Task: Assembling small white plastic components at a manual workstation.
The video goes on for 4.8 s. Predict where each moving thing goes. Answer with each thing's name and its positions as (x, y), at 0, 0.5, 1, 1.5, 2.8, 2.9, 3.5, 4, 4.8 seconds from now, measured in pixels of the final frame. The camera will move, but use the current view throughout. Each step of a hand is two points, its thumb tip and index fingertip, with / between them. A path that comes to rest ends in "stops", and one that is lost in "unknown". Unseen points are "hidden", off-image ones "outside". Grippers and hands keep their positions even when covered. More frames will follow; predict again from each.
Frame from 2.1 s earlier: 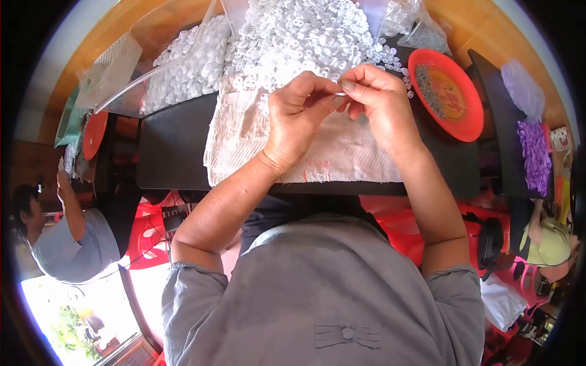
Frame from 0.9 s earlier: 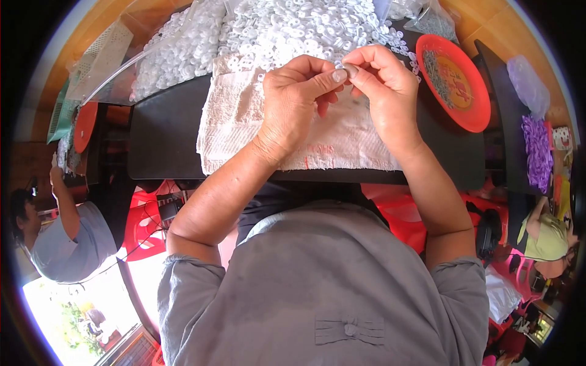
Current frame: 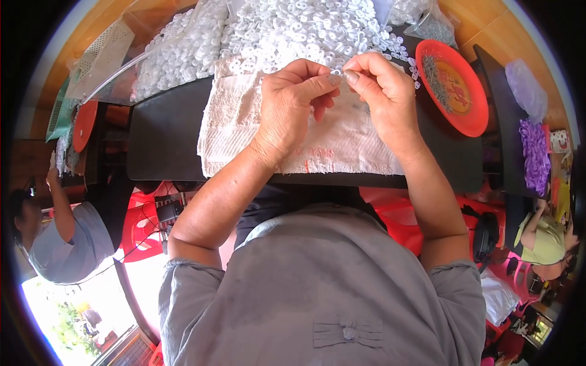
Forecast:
small white plastic piece: (336, 72) (337, 74) (337, 74) (335, 74) (332, 74) (332, 74) (335, 81) (333, 67) (311, 57)
left hand: (332, 77)/(331, 80) (333, 78)/(333, 81) (337, 78)/(337, 84) (335, 79)/(334, 82) (333, 77)/(330, 80) (333, 77)/(330, 80) (335, 82)/(334, 86) (372, 129)/(367, 126) (369, 123)/(366, 122)
right hand: (348, 73)/(348, 72) (350, 77)/(353, 75) (351, 75)/(353, 72) (350, 74)/(352, 73) (348, 75)/(347, 74) (348, 75)/(347, 74) (343, 83)/(342, 85) (339, 59)/(338, 61) (319, 66)/(317, 60)

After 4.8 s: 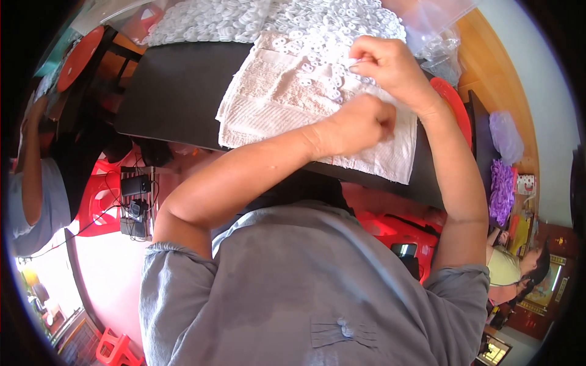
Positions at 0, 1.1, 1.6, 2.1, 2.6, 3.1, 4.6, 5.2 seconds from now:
small white plastic piece: (353, 62) hidden hidden hidden (383, 80) (381, 80) (373, 83) (375, 86)
left hand: (389, 134)/(385, 133) (360, 69)/(360, 75) (361, 72)/(358, 76) (361, 77)/(358, 81) (364, 80)/(359, 83) (369, 80)/(364, 82) (373, 87)/(366, 91) (358, 69)/(355, 73)
right hand: (357, 73)/(357, 67) (361, 95)/(366, 95) (375, 94)/(373, 92) (366, 100)/(370, 97) (387, 81)/(380, 81) (389, 79)/(380, 80) (379, 82)/(375, 91) (362, 99)/(364, 97)

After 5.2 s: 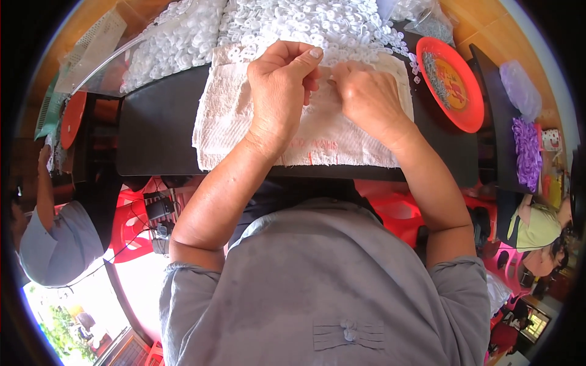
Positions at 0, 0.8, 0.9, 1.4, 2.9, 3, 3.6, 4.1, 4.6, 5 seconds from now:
small white plastic piece: (345, 64) (350, 67) (350, 73) (356, 79) (354, 79) (353, 79) (358, 86) (356, 87) (356, 88) (349, 88)
left hand: (316, 52)/(316, 57) (337, 70)/(337, 52) (351, 85)/(351, 63) (351, 93)/(349, 73) (354, 94)/(349, 71) (352, 93)/(350, 71) (354, 93)/(350, 83) (351, 96)/(353, 83) (356, 97)/(358, 71) (355, 101)/(347, 82)
right hand: (341, 81)/(343, 78) (354, 67)/(361, 75) (357, 65)/(358, 79) (359, 66)/(361, 82) (365, 60)/(362, 78) (362, 65)/(361, 81) (360, 69)/(357, 86) (363, 74)/(353, 82) (362, 80)/(356, 87) (359, 79)/(354, 91)

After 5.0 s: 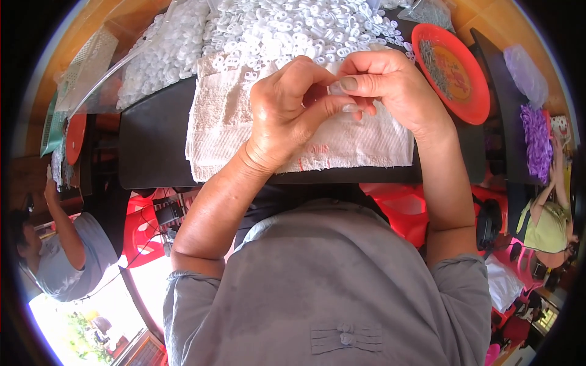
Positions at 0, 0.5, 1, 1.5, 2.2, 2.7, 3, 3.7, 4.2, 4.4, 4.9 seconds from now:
small white plastic piece: (335, 89) (334, 92) (340, 77) (343, 74) (327, 63) (328, 62) (331, 62) (336, 80) (334, 72) (332, 76) (331, 76)
left hand: (344, 102)/(333, 83) (346, 108)/(330, 94) (341, 95)/(332, 73) (331, 84)/(334, 66) (321, 70)/(322, 72) (319, 69)/(319, 71) (322, 71)/(322, 70) (324, 72)/(326, 73) (325, 71)/(327, 69) (322, 72)/(324, 73) (323, 66)/(325, 69)
right hand: (344, 79)/(342, 91) (340, 88)/(341, 100) (343, 69)/(346, 83) (347, 65)/(351, 80) (338, 67)/(335, 68) (344, 59)/(337, 57) (343, 60)/(338, 66) (342, 73)/(339, 73) (341, 74)/(338, 61) (339, 76)/(339, 58) (333, 85)/(335, 64)

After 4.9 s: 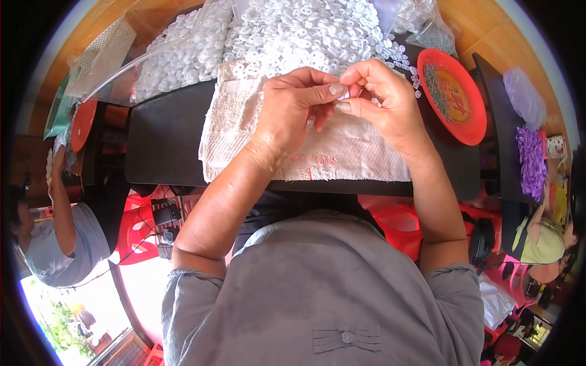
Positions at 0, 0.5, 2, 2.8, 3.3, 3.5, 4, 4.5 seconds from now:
small white plastic piece: (344, 94) (346, 96) (423, 17) hidden hidden hidden hidden hidden
small white plastic piece: hidden hidden hidden hidden hidden hidden (353, 117) (363, 108)
left hand: (338, 85)/(339, 87) (339, 88)/(340, 90) (329, 88)/(330, 95) (309, 70)/(310, 74) (336, 81)/(334, 86) (339, 100)/(338, 96) (339, 106)/(339, 100) (363, 117)/(361, 108)
right hand: (344, 103)/(348, 84) (340, 107)/(347, 88) (418, 23)/(419, 18) (358, 69)/(356, 63) (347, 92)/(351, 88) (378, 99)/(378, 92) (382, 102)/(380, 97) (388, 107)/(384, 108)

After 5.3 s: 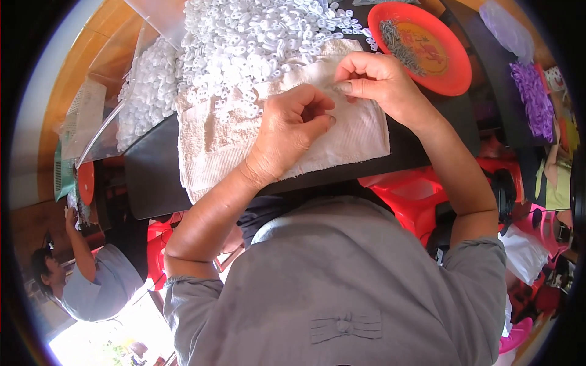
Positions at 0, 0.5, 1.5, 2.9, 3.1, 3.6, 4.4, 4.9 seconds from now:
left hand: (330, 114)/(329, 109) (327, 101)/(329, 101) (326, 108)/(326, 103) (323, 109)/(323, 106) (320, 103)/(320, 103) (328, 103)/(328, 108) (304, 92)/(302, 93) (310, 110)/(302, 97)
right hand: (344, 88)/(343, 87) (339, 99)/(337, 96) (339, 102)/(342, 99) (345, 102)/(343, 96) (355, 102)/(350, 97) (347, 105)/(338, 97) (356, 91)/(350, 87) (349, 116)/(344, 114)

